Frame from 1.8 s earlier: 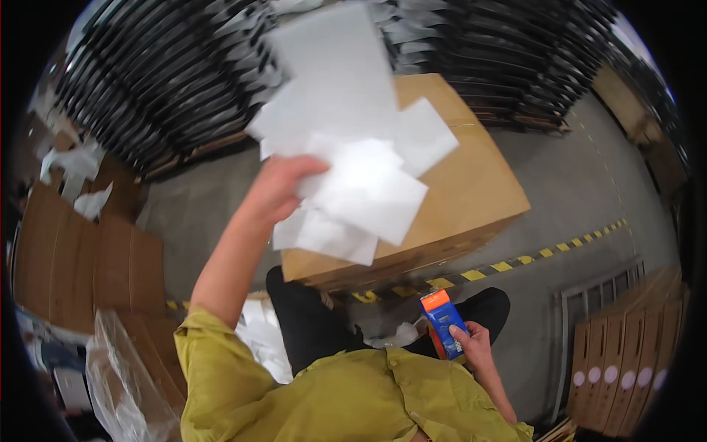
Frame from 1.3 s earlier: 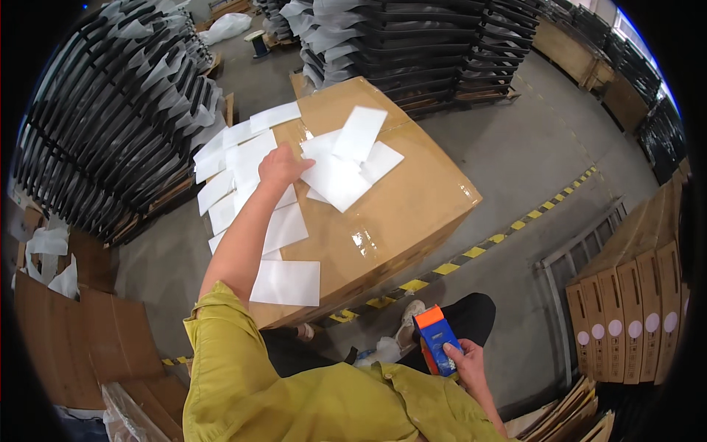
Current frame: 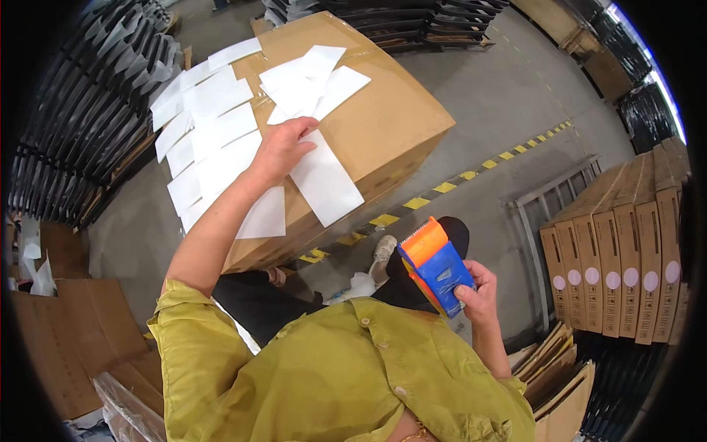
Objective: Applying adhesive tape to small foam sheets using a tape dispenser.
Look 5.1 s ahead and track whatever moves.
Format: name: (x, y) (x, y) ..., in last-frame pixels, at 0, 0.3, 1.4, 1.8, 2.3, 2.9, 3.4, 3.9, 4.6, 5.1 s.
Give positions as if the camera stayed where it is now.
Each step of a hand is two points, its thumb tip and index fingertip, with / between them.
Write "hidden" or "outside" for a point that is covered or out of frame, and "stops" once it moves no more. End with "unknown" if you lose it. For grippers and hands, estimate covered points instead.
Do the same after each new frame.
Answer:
blue and orange tape dispenser: (437, 266) (435, 275) (413, 286) (405, 290) (395, 274) (405, 280) (398, 274) (397, 271) (405, 283) (412, 261)
white foam sheet: (325, 179) (327, 192) (320, 183) (320, 183) (320, 183) (320, 183) (320, 183) (320, 183) (309, 158) (369, 126)
left hand: (310, 147)/(313, 128) (338, 162)/(334, 143) (373, 250)/(377, 257) (368, 253)/(374, 261) (360, 234)/(358, 236) (302, 162)/(296, 162) (314, 158)/(311, 154) (289, 199)/(289, 206) (336, 184)/(344, 190) (320, 165)/(304, 128)
right hand: (456, 287)/(451, 268) (457, 302)/(449, 272) unknown

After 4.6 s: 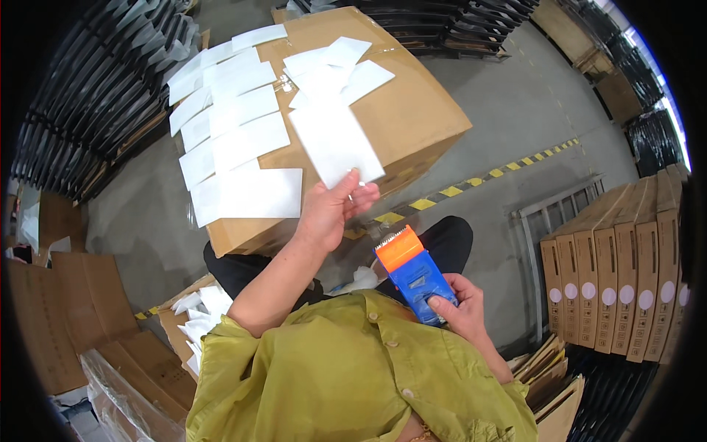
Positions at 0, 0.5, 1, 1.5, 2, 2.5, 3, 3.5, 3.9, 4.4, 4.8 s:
blue and orange tape dispenser: (415, 275) (420, 257) (422, 251) (417, 247) (415, 248) (415, 247) (412, 247) (428, 251) (438, 242) (435, 260) (431, 261)
white foam sheet: (335, 141) (402, 114) (283, 47) (282, 54) (276, 50) stops
white foam sheet: (345, 54) (345, 54) (345, 54) (345, 54) (345, 54) (345, 54) (347, 53) (385, 76) (352, 147) (361, 153) (361, 153)
left hand: (358, 171)/(363, 178) (347, 149)/(335, 111) (271, 64)/(257, 59) (270, 70)/(259, 70) (263, 71)/(253, 67) (261, 71)/(251, 68) (345, 72)/(332, 59) (349, 102)/(367, 85) (374, 193)/(372, 168) (410, 213)/(406, 221) (356, 144)/(353, 147)
right hand: (431, 298)/(432, 281) (438, 250)/(433, 258) (437, 251)/(432, 259) (433, 250)/(430, 258) (430, 250)/(427, 257) (427, 249)/(425, 258) (427, 250)/(423, 258) (443, 259)/(440, 262) (457, 257)/(452, 250) (454, 287)/(451, 263) (445, 287)/(446, 265)

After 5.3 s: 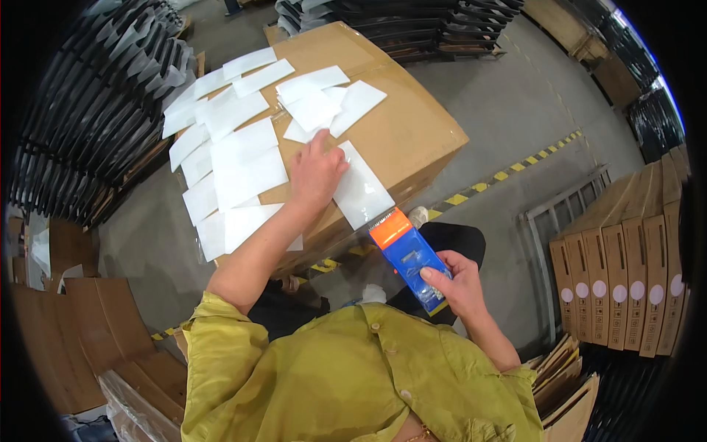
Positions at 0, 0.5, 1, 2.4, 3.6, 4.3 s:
blue and orange tape dispenser: (412, 260) (414, 271) (427, 285) (424, 271) (413, 273) (415, 273)
white foam sheet: (357, 186) (358, 196) (347, 168) (280, 58) (280, 97) (280, 96)
left hand: (344, 157)/(340, 147) (354, 221)/(369, 240) (369, 195)/(373, 195) (297, 77)/(300, 74) (270, 116)/(263, 105) (346, 106)/(343, 89)
right hand: (424, 274)/(426, 263) (430, 282)/(429, 275) (440, 303)/(441, 287) (434, 276)/(433, 280) (424, 281)/(425, 282) (425, 281)/(427, 282)

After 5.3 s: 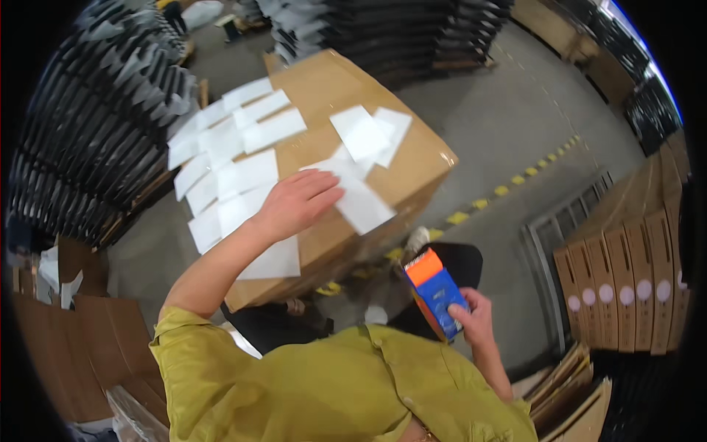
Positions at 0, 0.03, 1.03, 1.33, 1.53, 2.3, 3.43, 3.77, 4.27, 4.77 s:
blue and orange tape dispenser: (436, 292) (436, 293) (416, 311) (410, 309) (421, 309) (400, 283) (405, 292) (396, 285) stops
white foam sheet: (353, 199) (344, 207) (336, 216) stops
left hand: (327, 194)/(339, 182) (320, 213)/(332, 202) (385, 273)/(388, 277) (378, 268)/(379, 268) (361, 233)/(361, 235) (330, 188)/(325, 183) (315, 196)/(329, 188) (319, 191)/(323, 191) (324, 195)/(327, 189) (326, 199)/(326, 173)
right hand: (447, 308)/(448, 299) (451, 309)/(451, 296) (434, 336)/(435, 306) (427, 336)/(428, 308) (435, 338)/(437, 312) (415, 297)/(416, 285) (423, 309)/(423, 292) (411, 298)/(412, 286) (408, 292)/(411, 284) (407, 290)/(409, 285)

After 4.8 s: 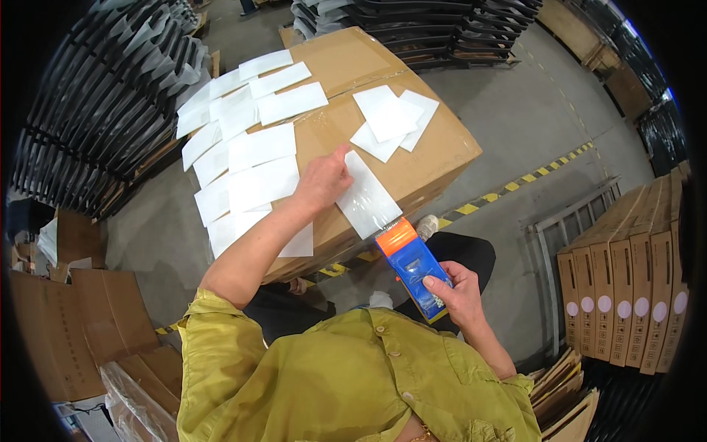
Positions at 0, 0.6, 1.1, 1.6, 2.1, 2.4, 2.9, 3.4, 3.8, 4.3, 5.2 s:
blue and orange tape dispenser: (415, 269) (414, 269) (413, 269) (413, 269) (412, 270) (412, 273) (415, 274) (417, 269) (414, 268) (416, 265) (426, 257)
left hand: (348, 177)/(350, 150) (346, 181)/(346, 133) (342, 175)/(334, 172) (337, 169)/(334, 165) (338, 197)/(344, 182) (338, 200)/(347, 184) (334, 172)/(337, 165) (295, 135)/(293, 136) (306, 169)/(298, 159) (295, 187)/(294, 189) (211, 287)/(220, 286)

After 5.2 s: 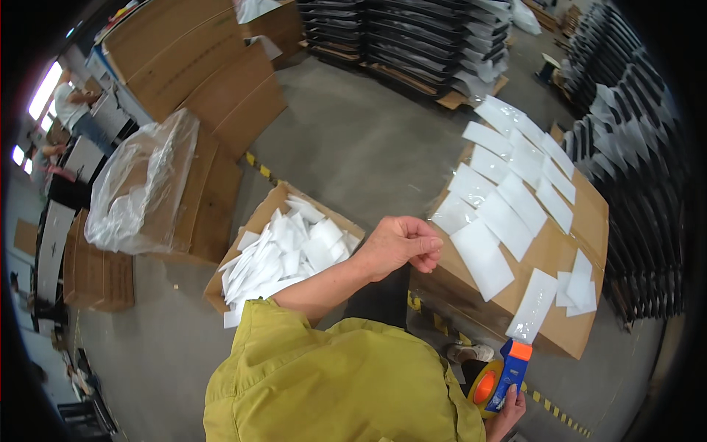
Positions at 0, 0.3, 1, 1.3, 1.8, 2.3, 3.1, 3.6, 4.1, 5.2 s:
blue and orange tape dispenser: (505, 376) (512, 374) (513, 355) (508, 377) (501, 379) (498, 390) (476, 386) (478, 389) (477, 389) (496, 403)
white foam sheet: (532, 305) (530, 308) (532, 309) (519, 320) (515, 309) (552, 309) (589, 371) (549, 231) (551, 232) (557, 235)
white foam sheet: (564, 291) (564, 291) (564, 291) (564, 291) (564, 291) (564, 291) (564, 291) (564, 291) (564, 291) (530, 292)
left hand: (439, 238)/(438, 243) (369, 239)/(357, 247) (136, 203)/(131, 215) (283, 196)/(291, 213) (508, 326)/(498, 336) (537, 313)/(533, 310) (548, 340)/(572, 337) (531, 235)/(530, 214) (524, 220)/(526, 207) (522, 328)/(534, 315)
right hand: (519, 387)/(513, 384) (519, 387)/(516, 383) (521, 368)/(515, 371) (516, 384)/(511, 384) (507, 393)/(503, 389) (489, 414)/(500, 402) (485, 391)/(478, 392) (481, 397)/(475, 399) (478, 398)/(473, 399) (492, 422)/(495, 413)

